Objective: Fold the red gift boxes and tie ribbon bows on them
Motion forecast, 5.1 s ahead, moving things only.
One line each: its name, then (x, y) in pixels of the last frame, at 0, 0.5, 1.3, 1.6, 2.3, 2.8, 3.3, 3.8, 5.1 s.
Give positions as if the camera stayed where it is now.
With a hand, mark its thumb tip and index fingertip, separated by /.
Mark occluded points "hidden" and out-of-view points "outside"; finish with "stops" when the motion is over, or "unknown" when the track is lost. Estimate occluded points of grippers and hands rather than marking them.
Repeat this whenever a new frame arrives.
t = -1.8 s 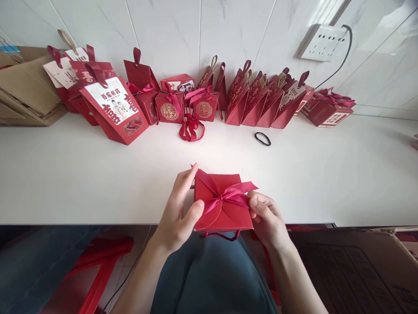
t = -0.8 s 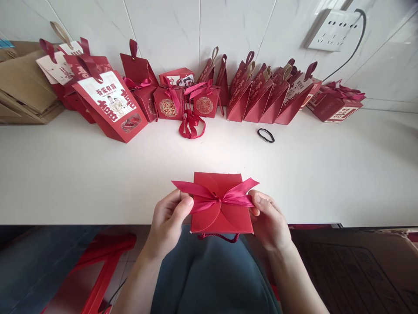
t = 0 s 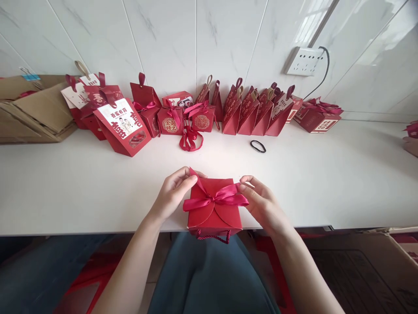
square red gift box with ribbon bow: (214, 206) (214, 211) (220, 215) (224, 217) (224, 215) (224, 212) (215, 208) (216, 208) (208, 190)
left hand: (197, 175)/(198, 183) (209, 171)/(204, 177) (211, 193)/(213, 194) (217, 200)/(218, 204) (218, 203)/(220, 208) (216, 201)/(223, 197) (191, 195)/(186, 199) (193, 200)/(178, 222) (69, 164)/(50, 126)
right hand: (240, 184)/(242, 186) (220, 164)/(220, 163) (206, 172)/(212, 174) (205, 174)/(210, 174) (224, 154)/(220, 168) (216, 169)/(226, 180) (233, 209)/(257, 231) (231, 207)/(244, 227) unknown

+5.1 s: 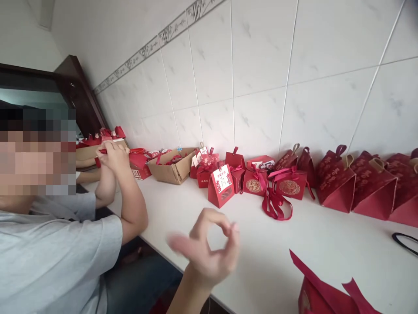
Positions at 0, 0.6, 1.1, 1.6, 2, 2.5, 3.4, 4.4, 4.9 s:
square red gift box with ribbon bow: (330, 302) (330, 302) (330, 302) outside outside outside outside outside outside
left hand: (232, 220)/(232, 197) (255, 242)/(238, 209) (263, 218)/(258, 200) (292, 271)/(302, 273) (346, 273)/(312, 283) (343, 274)/(326, 294) (371, 281)/(374, 287) (401, 306)/(397, 306) (347, 265)/(343, 270)

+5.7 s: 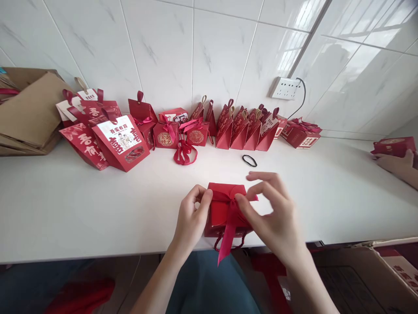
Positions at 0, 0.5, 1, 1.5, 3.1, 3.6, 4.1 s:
square red gift box with ribbon bow: (227, 210) (227, 210) (225, 208) (230, 208) (237, 217) (242, 218) (245, 203)
left hand: (211, 189)/(207, 206) (210, 191)/(206, 208) (208, 192)/(205, 208) (213, 189)/(203, 207) (238, 243)/(257, 253) unknown
right hand: (236, 195)/(242, 198) (227, 204)/(235, 192) (222, 215)/(230, 181) (244, 186)/(260, 206) (239, 236)/(272, 191) (245, 238)/(286, 195) (258, 226)/(278, 185)

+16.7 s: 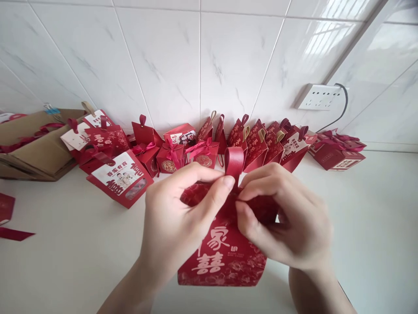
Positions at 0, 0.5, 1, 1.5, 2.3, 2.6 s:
red floral gift box with loop handle: (224, 237) (233, 233) (238, 247) (248, 253) (247, 252) (245, 254)
left hand: (227, 179)/(227, 192) (232, 187)/(234, 197) (235, 200)/(239, 190) (241, 201)/(245, 183) (236, 199)/(240, 196) (235, 196)/(245, 195)
right hand: (241, 205)/(244, 208) (243, 204)/(248, 207) (250, 202)/(247, 202) (256, 201)/(254, 204) (253, 199)/(249, 202) (253, 202)/(250, 204)

